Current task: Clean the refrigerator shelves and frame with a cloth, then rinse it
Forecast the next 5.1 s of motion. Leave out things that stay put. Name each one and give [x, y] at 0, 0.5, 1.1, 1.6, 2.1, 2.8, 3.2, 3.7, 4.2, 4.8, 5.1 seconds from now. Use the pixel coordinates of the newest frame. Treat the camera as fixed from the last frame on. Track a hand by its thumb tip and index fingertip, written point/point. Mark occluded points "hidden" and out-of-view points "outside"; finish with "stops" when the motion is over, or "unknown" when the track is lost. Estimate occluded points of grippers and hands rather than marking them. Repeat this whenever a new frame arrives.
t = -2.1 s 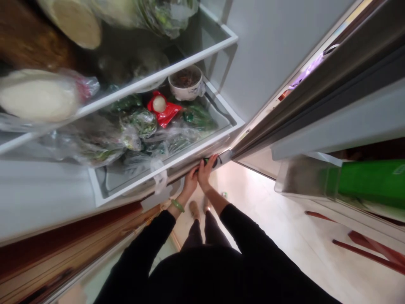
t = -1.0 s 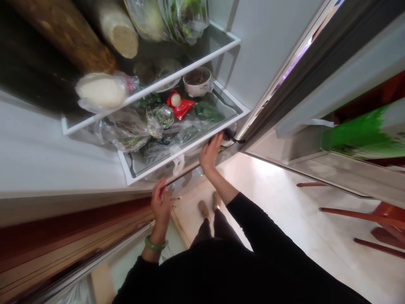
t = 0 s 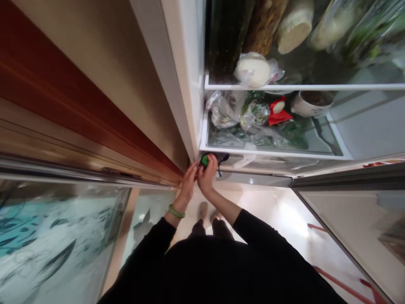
green and gray cleaning cloth: [211, 160] [196, 197] [162, 50] [185, 145] [180, 127] [182, 134] [182, 134] [181, 124] [182, 137] [182, 130] [182, 129]
left hand: [196, 168]/[198, 162] [195, 198]/[191, 186] [152, 67]/[137, 49] [180, 133]/[177, 134] [180, 114]/[167, 115] [179, 116]/[166, 116] [181, 122]/[169, 119] [180, 118]/[169, 116] [180, 118]/[170, 118] [181, 116]/[168, 116] [181, 113]/[168, 115]
right hand: [202, 167]/[204, 157] [191, 185]/[194, 189] [213, 188]/[210, 189] [233, 200]/[230, 200] [235, 201]/[233, 199] [214, 164]/[213, 157] [199, 163]/[201, 157] [213, 169]/[214, 163] [213, 172]/[214, 165] [216, 175]/[216, 168] [217, 176]/[217, 169]

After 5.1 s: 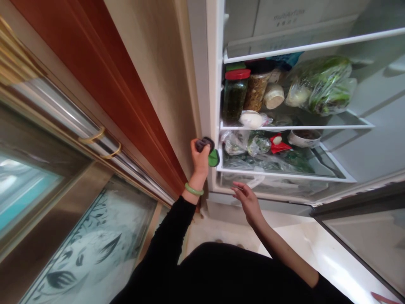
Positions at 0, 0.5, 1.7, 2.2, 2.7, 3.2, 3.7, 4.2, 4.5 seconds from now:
green and gray cleaning cloth: [209, 151] [208, 150] [212, 163] [211, 191] [207, 209] [206, 209] [208, 213] [213, 215] [218, 215]
left hand: [210, 141]/[200, 143] [209, 144]/[201, 143] [213, 161]/[206, 152] [211, 185]/[209, 184] unknown
right hand: [234, 186]/[234, 184] [233, 188]/[233, 186] [238, 193]/[239, 192] [243, 203]/[244, 202] [213, 215]/[213, 208] [205, 204]/[208, 203] [207, 208]/[208, 204] [216, 206]/[221, 213] [218, 212]/[221, 218]

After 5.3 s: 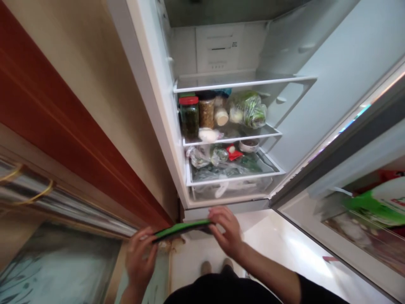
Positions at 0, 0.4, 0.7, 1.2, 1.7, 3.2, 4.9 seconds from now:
green and gray cleaning cloth: [182, 229] [178, 244] [185, 224] [206, 219] [151, 163] [172, 145] outside
left hand: [162, 237]/[163, 235] [167, 220]/[169, 226] [180, 218]/[179, 217] [200, 211]/[196, 200] [154, 166]/[148, 149] [180, 145]/[157, 137] outside
right hand: [201, 226]/[203, 228] [189, 221]/[188, 222] [190, 223]/[187, 226] [216, 199]/[200, 214] [222, 194]/[195, 199] [220, 193]/[206, 198] outside

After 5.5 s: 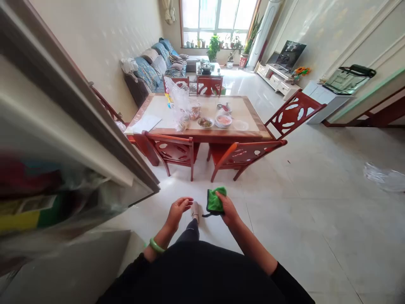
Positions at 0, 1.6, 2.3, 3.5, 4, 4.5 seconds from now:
green and gray cleaning cloth: [216, 201] [214, 123] stops
empty translucent plastic bags: [178, 101] [182, 85] [186, 81] [184, 76] [184, 71] [166, 94]
left hand: [191, 199]/[193, 200] [193, 103]/[192, 103] [198, 101]/[196, 100] [177, 78]/[180, 80] [189, 90]/[179, 86] [165, 100]/[167, 101]
right hand: [214, 191]/[216, 194] [215, 124]/[217, 126] [202, 105]/[203, 106] [192, 91]/[191, 88] [196, 62]/[195, 67] [192, 98]/[193, 91]

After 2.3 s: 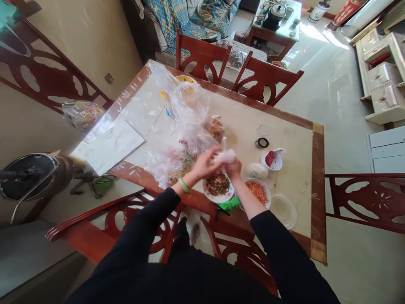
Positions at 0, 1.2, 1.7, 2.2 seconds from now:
empty translucent plastic bags: [197, 127] [186, 124] [192, 107] [138, 126]
left hand: [219, 158]/[215, 150] [160, 123]/[172, 124] [196, 157]/[176, 121] [140, 133]/[147, 134]
right hand: [226, 155]/[228, 153] [209, 139]/[213, 127] [267, 82]/[251, 101] [209, 136]/[219, 117]

